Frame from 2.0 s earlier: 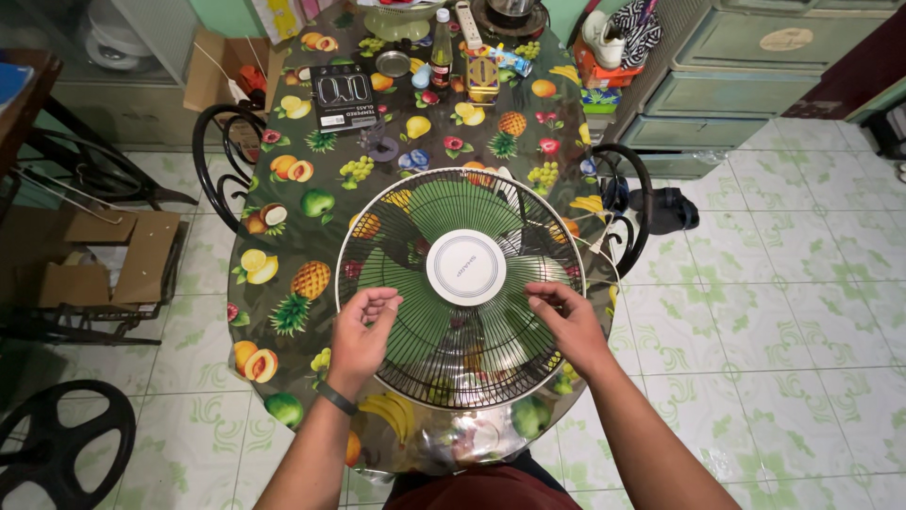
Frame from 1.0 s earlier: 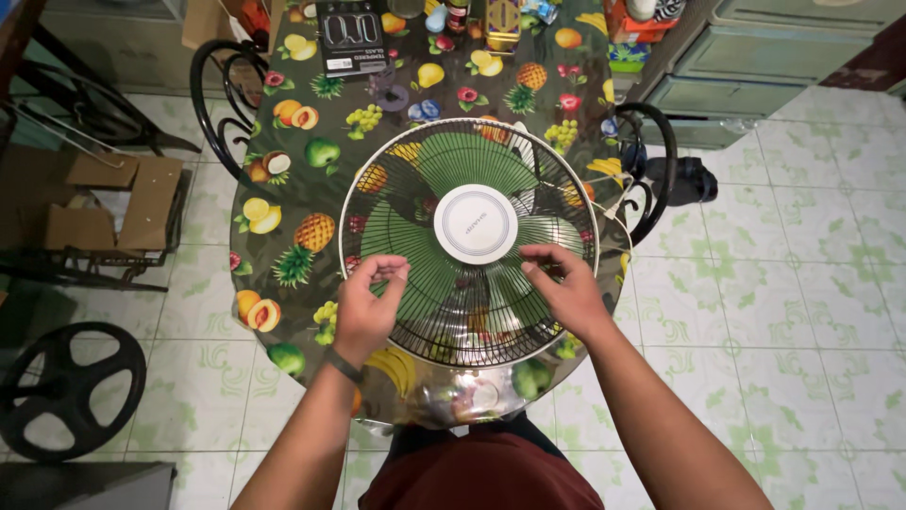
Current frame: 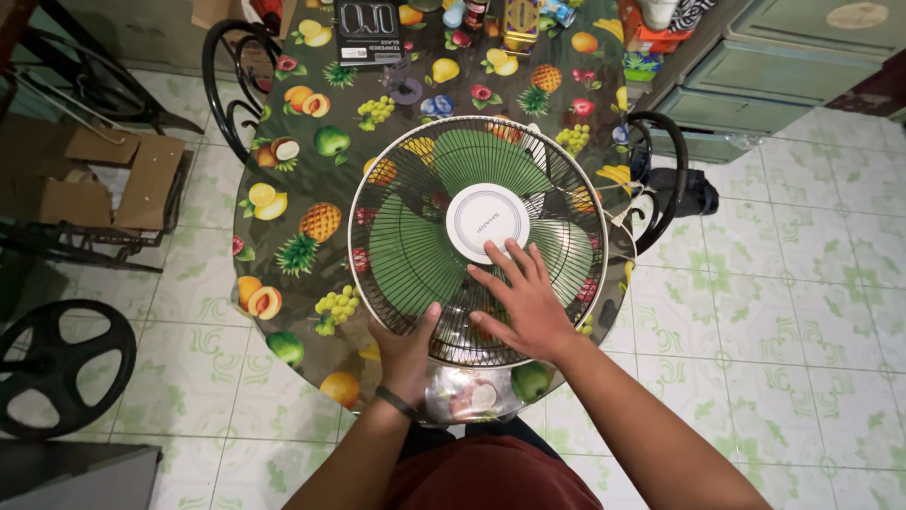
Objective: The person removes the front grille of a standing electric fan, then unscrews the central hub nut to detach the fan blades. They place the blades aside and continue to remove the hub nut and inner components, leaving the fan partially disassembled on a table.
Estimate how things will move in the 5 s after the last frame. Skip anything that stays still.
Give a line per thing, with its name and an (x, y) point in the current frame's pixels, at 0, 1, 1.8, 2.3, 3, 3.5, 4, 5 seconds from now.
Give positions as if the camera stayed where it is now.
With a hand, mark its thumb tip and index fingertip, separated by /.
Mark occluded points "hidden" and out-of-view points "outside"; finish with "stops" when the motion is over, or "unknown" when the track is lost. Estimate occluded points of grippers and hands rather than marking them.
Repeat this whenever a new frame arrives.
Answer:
front wire grille with white cap: (487, 227) (475, 222) (451, 214) (449, 217) (451, 216) (453, 217) (459, 218) (461, 239)
green three-blade fan propeller: (483, 232) (467, 226) (442, 220) (442, 220) (442, 220) (442, 220) (446, 218) (456, 243)
fan body with black rear grille: (478, 242) (464, 234) (439, 228) (439, 228) (439, 228) (439, 228) (443, 226) (455, 250)
left hand: (432, 308)/(388, 300) (378, 292)/(350, 276) (378, 342)/(356, 324) (378, 339)/(359, 341) (389, 350)/(374, 349) (357, 249)/(343, 229) (380, 234)/(334, 187) (362, 244)/(339, 239)
right hand: (474, 317)/(474, 268) (542, 261)/(597, 247) (426, 269)/(436, 216) (426, 270)/(436, 217) (426, 271)/(438, 220) (438, 266)/(441, 224) (486, 261)/(529, 230) (558, 243)/(582, 242)

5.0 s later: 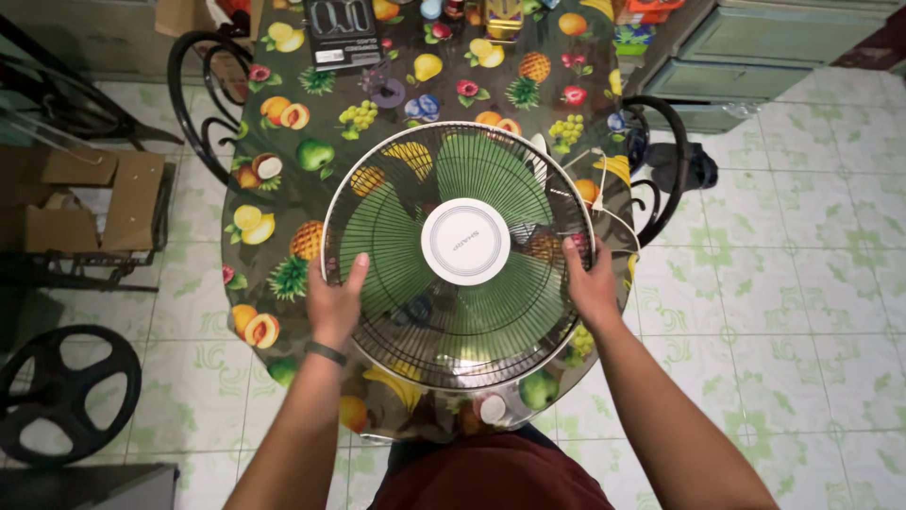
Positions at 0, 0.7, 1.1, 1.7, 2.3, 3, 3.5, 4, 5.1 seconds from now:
front wire grille with white cap: (466, 244) (473, 240) (486, 242) (533, 250) (533, 248) (534, 248) (535, 253) (537, 242) (541, 231)
green three-blade fan propeller: (463, 252) (469, 247) (480, 248) (527, 255) stops
fan body with black rear grille: (462, 259) (467, 254) (478, 254) (522, 259) stops
left hand: (364, 260)/(339, 255) (353, 249)/(336, 270) (383, 242)/(359, 215) (431, 247)/(407, 222) (435, 240)/(414, 217) (436, 239)/(419, 222) (434, 254)/(408, 251) (436, 250)/(403, 254) (429, 242)/(398, 238)
right hand: (569, 243)/(591, 237) (579, 249)/(595, 248) (583, 263)/(600, 263) (631, 268)/(645, 267) (649, 266)/(644, 265) (644, 259)/(646, 264) (643, 270)/(663, 299) (640, 276)/(657, 307) (652, 274)/(660, 291)

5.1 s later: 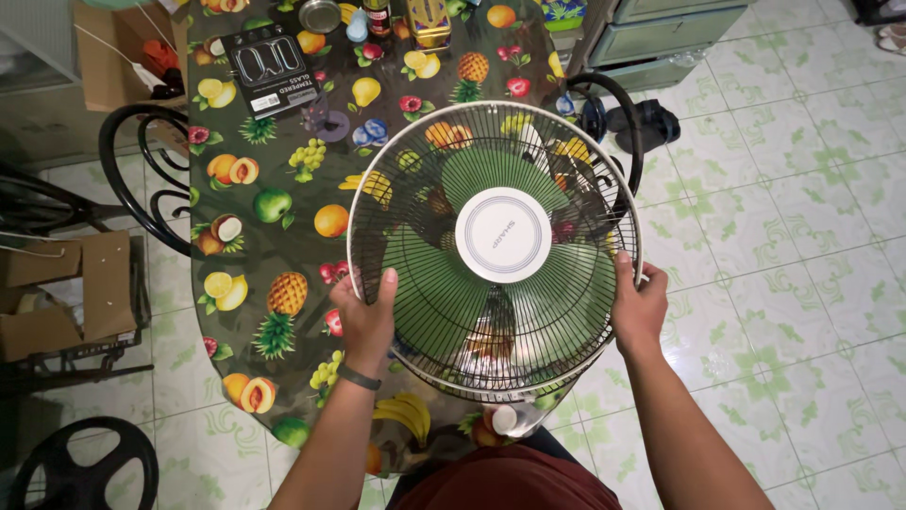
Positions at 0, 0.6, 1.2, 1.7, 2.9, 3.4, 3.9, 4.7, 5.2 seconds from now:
front wire grille with white cap: (503, 237) (446, 257) (365, 286) (287, 323) (288, 366) (326, 341) (317, 348) (294, 336) (288, 334)
left hand: (391, 275)/(360, 276) (327, 304)/(304, 300) (242, 353)/(221, 347) (170, 408)/(147, 414) (201, 436)/(173, 444) (259, 392)/(216, 401) (328, 435)/(276, 372) (319, 390)/(287, 343) (350, 354)/(324, 313)
right hand: (623, 256)/(635, 270) (576, 276)/(593, 284) (497, 294)/(521, 292) (419, 313)/(444, 303) (367, 385)/(406, 346) (392, 370)/(425, 358) (359, 433)/(379, 352) (339, 450)/(346, 396) (405, 372)/(402, 347)

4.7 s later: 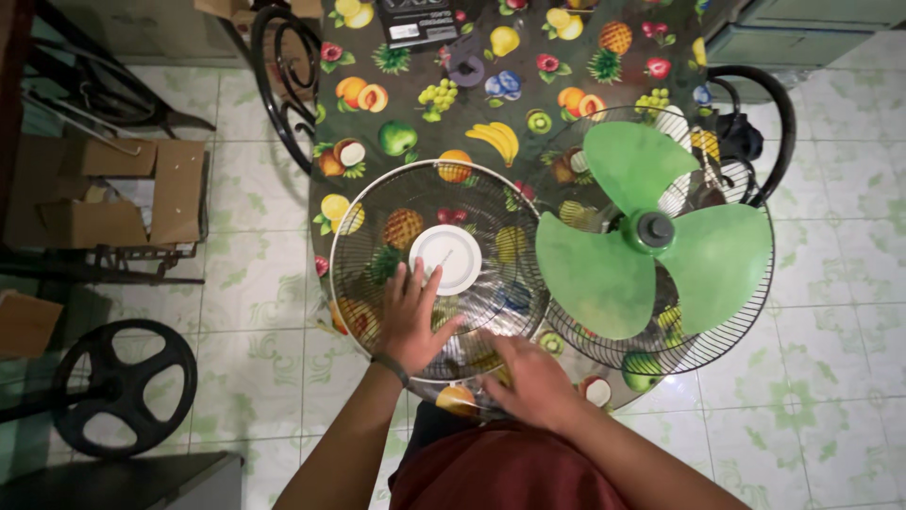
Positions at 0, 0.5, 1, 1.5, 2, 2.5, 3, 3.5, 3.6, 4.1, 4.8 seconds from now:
front wire grille with white cap: (444, 261) (447, 258) (444, 258) (440, 235) (447, 193) (440, 146) (439, 148) (437, 146) (437, 143) (435, 144) (454, 142)
left hand: (461, 318)/(437, 266) (507, 288)/(489, 242) (486, 358)/(476, 290) (463, 340)/(476, 287) (468, 295)/(480, 254) (458, 248)/(470, 221) (457, 253)/(468, 214) (459, 248)/(466, 201) (458, 247)/(466, 205) (462, 243)/(465, 211) (584, 260)/(590, 227)
right hand: (484, 377)/(490, 329) (592, 312)/(596, 287) (561, 333)/(559, 307) (537, 330)/(535, 301) (548, 300)/(550, 268) (576, 257)/(590, 220) (577, 266)/(592, 229) (581, 264)/(596, 225) (581, 267)/(597, 229) (588, 274)/(604, 237) (666, 270)/(691, 239)

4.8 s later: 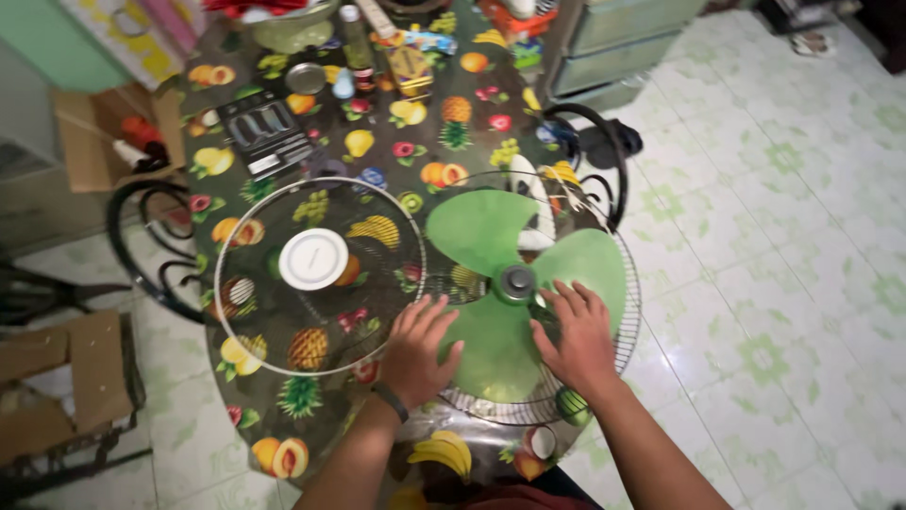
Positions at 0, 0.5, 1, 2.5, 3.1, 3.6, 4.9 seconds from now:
green three-blade fan propeller: (515, 285) (535, 274) (529, 279) (529, 277) (530, 277) (533, 275) (539, 281)
fan body with black rear grille: (510, 295) (539, 283) (539, 290) (550, 289) stops
left hand: (458, 344)/(453, 310) (502, 342)/(476, 299) (555, 358)/(509, 307) (517, 349)/(498, 291) (504, 339)/(495, 285) (493, 336)/(496, 282) (478, 316)/(501, 273)
right hand: (535, 325)/(545, 290) (572, 311)/(576, 277) (525, 286)/(534, 259) (521, 277)/(539, 260) (535, 281)/(535, 263) (537, 280)/(545, 257) (554, 290)/(533, 273)

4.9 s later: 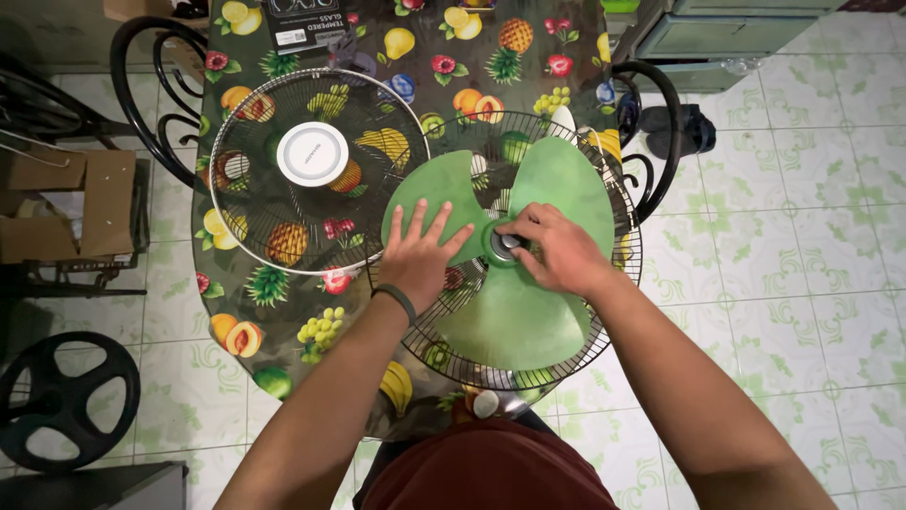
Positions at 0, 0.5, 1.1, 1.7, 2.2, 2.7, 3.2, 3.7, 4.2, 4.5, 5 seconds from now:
left hand: (437, 258)/(473, 223) (442, 264)/(471, 224) (437, 262)/(472, 224) (486, 303)/(468, 230) stops
right hand: (516, 255)/(500, 231) (496, 249)/(523, 234) (495, 248)/(524, 239) (492, 234)/(516, 227) (492, 238)/(521, 230) (496, 241)/(518, 222) (494, 233)/(523, 238) (495, 240)/(524, 237) (492, 241)/(524, 230) (505, 251)/(505, 230) (496, 229)/(519, 216)

